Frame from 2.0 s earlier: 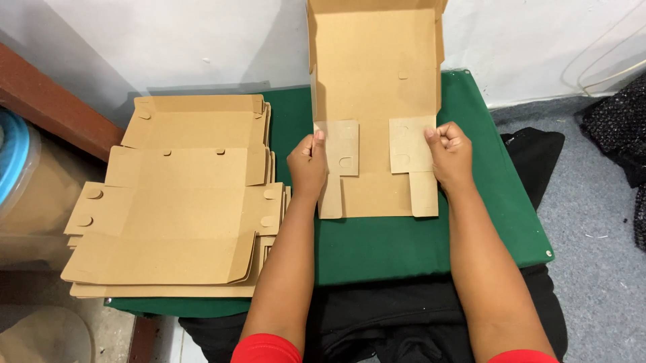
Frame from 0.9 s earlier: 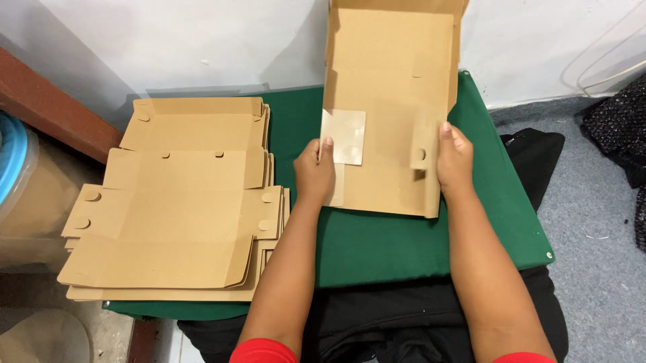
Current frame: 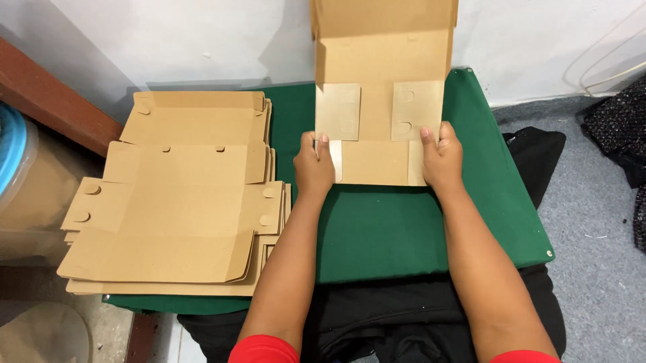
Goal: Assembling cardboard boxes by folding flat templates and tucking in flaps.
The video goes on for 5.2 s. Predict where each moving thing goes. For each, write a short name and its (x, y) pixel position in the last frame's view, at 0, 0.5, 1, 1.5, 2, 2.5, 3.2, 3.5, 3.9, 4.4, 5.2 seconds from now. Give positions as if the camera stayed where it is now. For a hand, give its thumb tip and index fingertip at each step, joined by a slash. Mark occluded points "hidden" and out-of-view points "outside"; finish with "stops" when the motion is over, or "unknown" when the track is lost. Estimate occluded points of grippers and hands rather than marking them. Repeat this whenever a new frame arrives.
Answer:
brown cardboard box template: (381, 86) (375, 101) (378, 101) (374, 104) (375, 118) (378, 122) (370, 149) (371, 150) (370, 150) (373, 149) (375, 192)
left hand: (319, 136)/(322, 139) (318, 134)/(313, 126) (309, 132)/(320, 128) (335, 143)/(335, 135) (360, 158)/(344, 137) (329, 135)/(297, 111) (350, 154)/(335, 134) (359, 153)/(338, 134) (337, 142)/(333, 128) (304, 84)/(312, 82) (357, 160)/(336, 139)
right hand: (427, 129)/(427, 131) (425, 134)/(439, 113) (433, 138)/(430, 119) (419, 154)/(413, 123) (392, 158)/(401, 134) (427, 135)/(425, 120) (385, 157)/(400, 134) (385, 158)/(402, 133) (389, 152)/(404, 127) (432, 82)/(433, 71) (373, 161)/(389, 130)

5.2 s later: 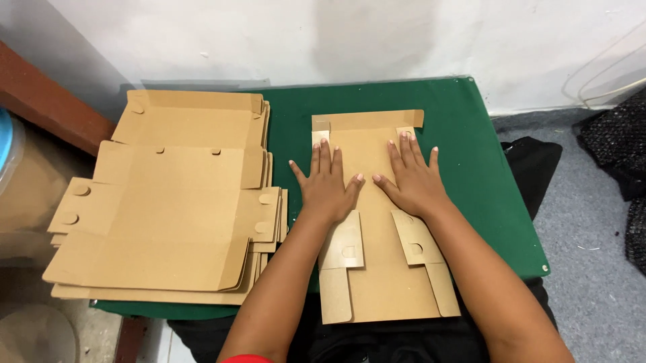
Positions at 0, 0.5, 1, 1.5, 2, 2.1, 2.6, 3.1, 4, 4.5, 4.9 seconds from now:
left hand: (359, 174)/(337, 151) (353, 158)/(327, 132) (355, 153)/(329, 132) (356, 155)/(328, 131) (356, 153)/(329, 130) (355, 155)/(328, 133) (356, 155)/(328, 133) (354, 153)/(327, 132) (359, 199)/(337, 172) (321, 178)/(311, 169) (321, 177)/(312, 166)
right hand: (375, 175)/(391, 143) (408, 136)/(431, 110) (376, 160)/(393, 131) (413, 137)/(414, 120) (390, 146)/(407, 127) (391, 144)/(409, 126) (381, 147)/(406, 126) (422, 147)/(426, 124) (380, 197)/(392, 168) (432, 188)/(436, 188) (472, 156)/(459, 151)

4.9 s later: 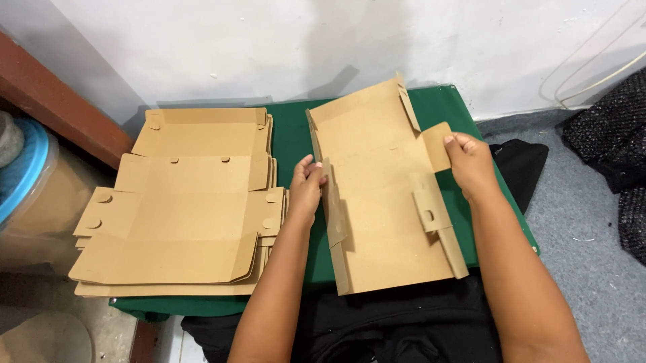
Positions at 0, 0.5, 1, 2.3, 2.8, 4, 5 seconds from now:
brown cardboard box template: (380, 187) (364, 157) (327, 118) (336, 123) (317, 151) (304, 156) (327, 140)
left hand: (320, 167)/(311, 159) (298, 157)/(294, 149) (278, 156)/(267, 153) (369, 146)/(362, 140) (368, 177)/(366, 175) (377, 152)/(379, 152) (372, 138)/(372, 134)
right hand: (454, 141)/(442, 138) (453, 121)/(447, 109) (421, 155)/(420, 142) (419, 138)/(423, 137) (406, 144)/(409, 122) (389, 158)/(391, 134) (432, 130)/(426, 134)

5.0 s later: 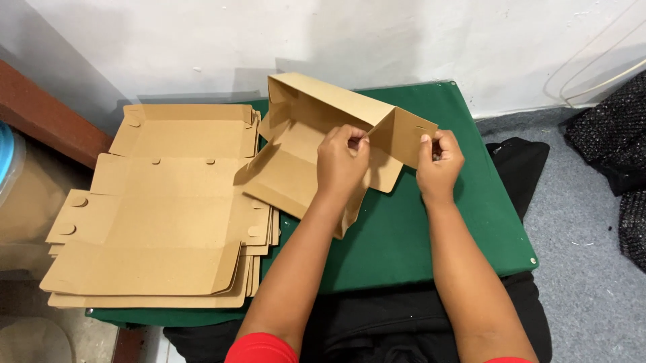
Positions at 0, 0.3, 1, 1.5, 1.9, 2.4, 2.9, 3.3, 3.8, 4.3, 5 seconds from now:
brown cardboard box template: (315, 146) (320, 143) (319, 143) (319, 144) (319, 145) (318, 145) (322, 139) (328, 137) (327, 141) (326, 134) (310, 135)
left hand: (364, 145)/(363, 141) (375, 147)/(373, 143) (371, 154)/(367, 152) (375, 157)/(373, 153) (370, 152)/(370, 140) (370, 151)/(368, 139) (371, 157)/(370, 149) (391, 184)/(381, 164) (369, 167)/(368, 170) (359, 159)/(358, 159) (349, 148)/(351, 145)
right hand: (429, 136)/(422, 140) (393, 143)/(395, 149) (379, 147)/(383, 156) (381, 147)/(384, 154) (384, 148)/(386, 153) (380, 151)/(373, 146) (396, 154)/(399, 150) (401, 141)/(405, 143) (395, 116)/(401, 130) (414, 129)/(411, 131) (370, 149)/(374, 150)

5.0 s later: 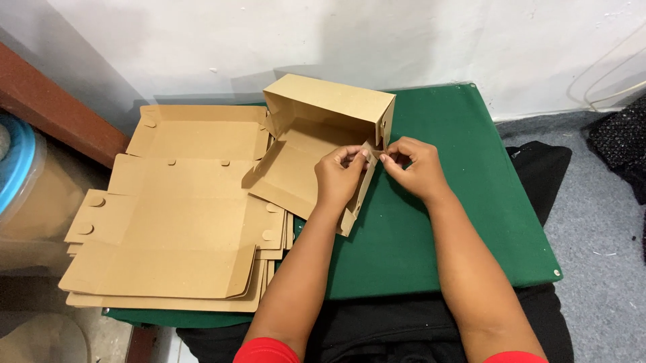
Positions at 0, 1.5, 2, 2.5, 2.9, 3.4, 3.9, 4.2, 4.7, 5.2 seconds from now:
brown cardboard box template: (323, 141) (319, 141) (325, 147) (342, 109) (393, 77) (375, 83) (407, 99) (422, 84) (395, 117) (377, 149)
left hand: (362, 155)/(364, 151) (360, 151)/(367, 153) (375, 159)/(384, 169) (326, 131)/(326, 115) (342, 138)/(297, 117) (320, 137)/(311, 112) (316, 150)/(318, 116) (319, 137)/(279, 112) (320, 138)/(313, 129) (310, 143)/(302, 137)
right hand: (384, 156)/(388, 157) (377, 164)/(376, 164) (369, 154)/(389, 117) (377, 145)/(415, 111) (424, 126)/(471, 104) (449, 123)/(465, 106) (443, 136)/(500, 101) (451, 124)/(516, 113) (463, 127)/(486, 107) (421, 149)/(441, 106)

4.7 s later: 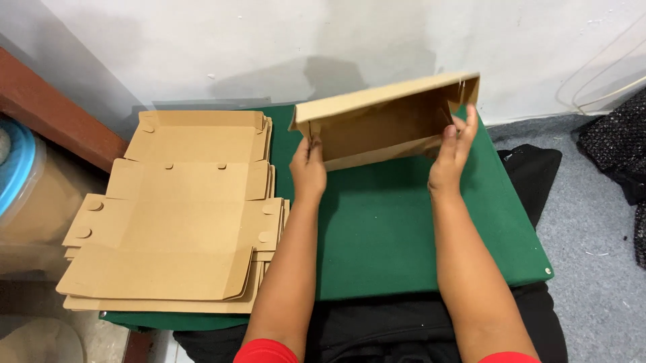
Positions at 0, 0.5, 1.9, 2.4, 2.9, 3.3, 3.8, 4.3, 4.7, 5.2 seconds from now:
brown cardboard box template: (389, 119) (372, 150) (375, 143) (361, 151) (365, 148) (364, 146) (355, 141) (353, 146) (342, 140) (347, 152)
left hand: (316, 141)/(310, 132) (307, 145)/(299, 140) (375, 163)/(372, 135) (374, 162)/(373, 141) (370, 157)/(366, 140) (368, 157)/(364, 140) (407, 190)/(400, 170) (405, 210)/(408, 200) (404, 182)/(389, 171) (402, 214)/(401, 205)
right hand: (455, 128)/(476, 108) (414, 150)/(433, 108) (438, 122)/(434, 112) (407, 150)/(407, 137) (451, 124)/(453, 125) (430, 167)/(430, 174) (429, 154)/(424, 160) (429, 141)/(425, 150) (403, 152)/(401, 160) (421, 154)/(413, 156)

